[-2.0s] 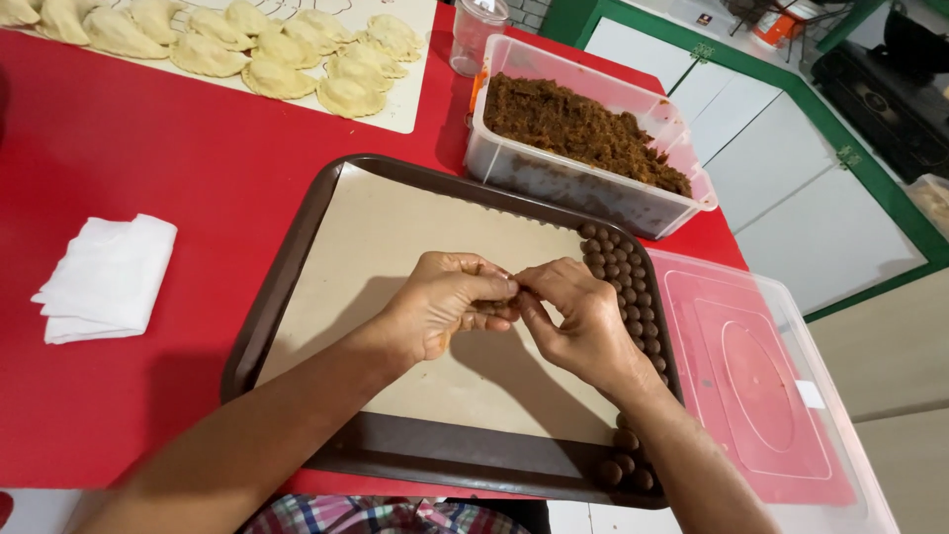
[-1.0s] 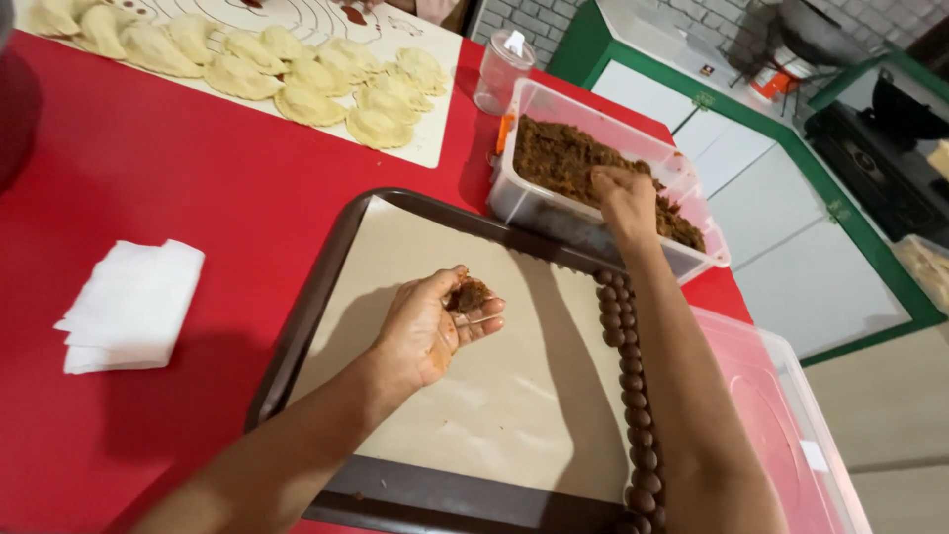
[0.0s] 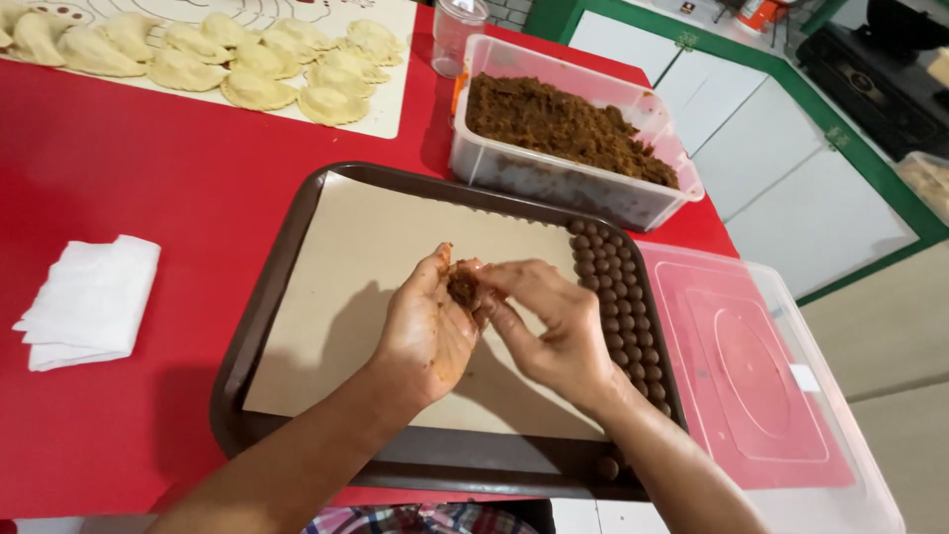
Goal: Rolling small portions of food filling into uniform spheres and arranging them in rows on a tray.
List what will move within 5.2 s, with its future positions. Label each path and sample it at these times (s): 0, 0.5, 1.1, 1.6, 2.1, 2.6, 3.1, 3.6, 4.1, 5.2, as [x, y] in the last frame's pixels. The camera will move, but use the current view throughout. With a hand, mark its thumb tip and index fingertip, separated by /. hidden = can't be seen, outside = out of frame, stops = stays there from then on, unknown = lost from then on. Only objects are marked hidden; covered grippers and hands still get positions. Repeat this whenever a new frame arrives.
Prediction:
portion of brown filling: [463, 289] [421, 290] [450, 309] [494, 280] [459, 311] [514, 303] [524, 287] [459, 362] hidden hidden
left hand: [442, 248]/[465, 264] [424, 264]/[428, 269] [401, 263]/[444, 282] [422, 277]/[479, 279] [428, 298]/[482, 276] [411, 293]/[486, 270] [394, 277]/[480, 268] [431, 293]/[499, 296] [441, 310]/[483, 270] [468, 292]/[507, 275]
right hand: [476, 301]/[469, 276] [489, 376]/[487, 374] [468, 322]/[467, 307] [492, 290]/[490, 274] [461, 322]/[459, 299] [519, 314]/[517, 293] [525, 302]/[523, 286] [520, 322]/[498, 282] [428, 326]/[415, 250] [450, 311]/[420, 232]

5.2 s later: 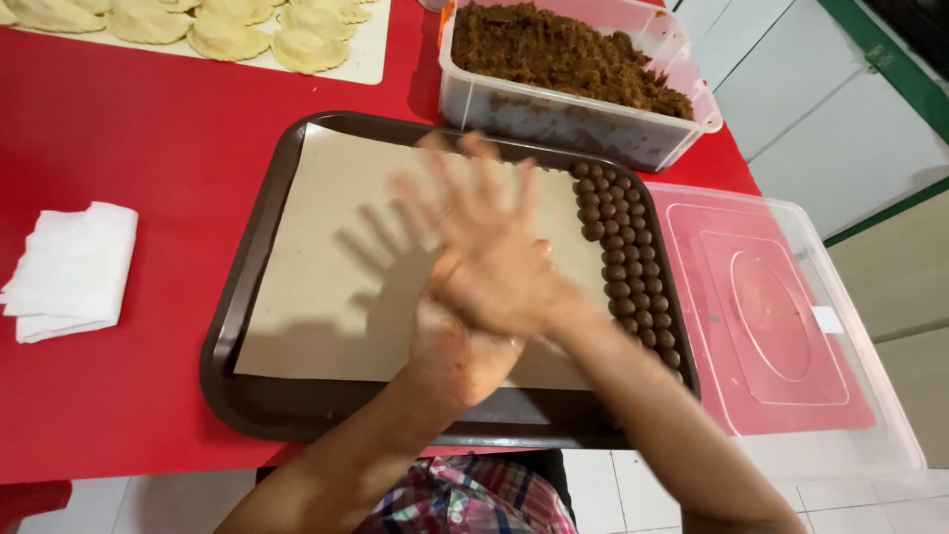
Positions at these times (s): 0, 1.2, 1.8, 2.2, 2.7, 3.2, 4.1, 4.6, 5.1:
portion of brown filling: hidden hidden [397, 243] [382, 214] [385, 239] [382, 234] [380, 282] [391, 279] [402, 275]
left hand: [462, 245]/[504, 226] [442, 279]/[452, 229] [350, 209]/[399, 221] [310, 196]/[383, 189] [261, 184]/[363, 165] [339, 213]/[381, 220] [382, 254]/[387, 254] [387, 267]/[394, 261] [398, 277]/[408, 258]
right hand: [437, 265]/[402, 181] [427, 301]/[381, 195] [599, 104]/[586, 96] [436, 205]/[422, 177] [379, 253]/[376, 219] [378, 233]/[364, 205] [598, 94]/[590, 83] [604, 96]/[606, 92] [599, 97]/[601, 92]

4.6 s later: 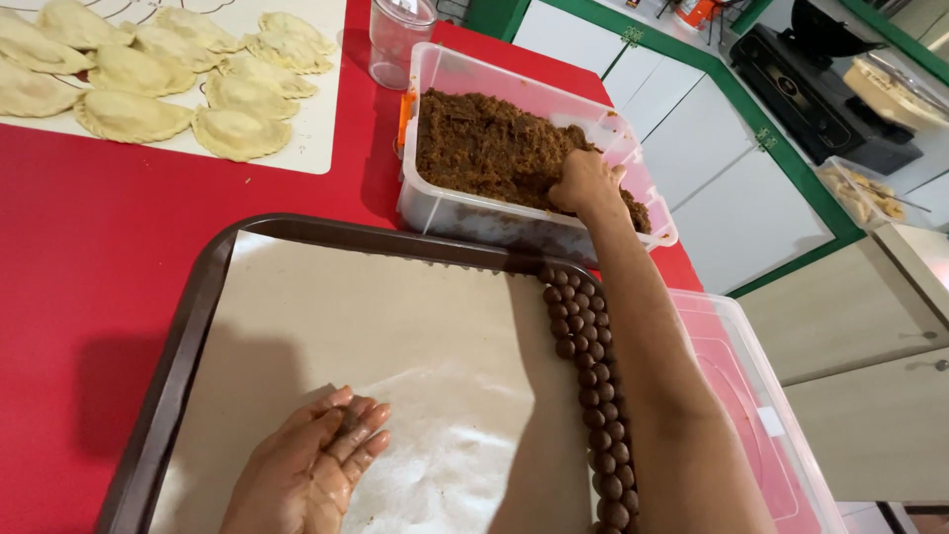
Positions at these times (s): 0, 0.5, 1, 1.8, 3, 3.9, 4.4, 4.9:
portion of brown filling: [341, 423] [355, 417] [358, 424] [410, 438] [437, 495] outside outside outside
small pinch of brown filling: hidden hidden hidden [505, 382] outside hidden hidden hidden
left hand: [336, 408]/[344, 400] [350, 421]/[362, 394] [341, 425]/[362, 400] [386, 448]/[412, 407] [430, 490]/[447, 468] outside/[457, 513] outside/[478, 515] outside/[487, 524]
right hand: [566, 193]/[568, 191] [560, 194]/[562, 189] [582, 179]/[574, 180] [526, 401]/[507, 383] outside outside outside outside

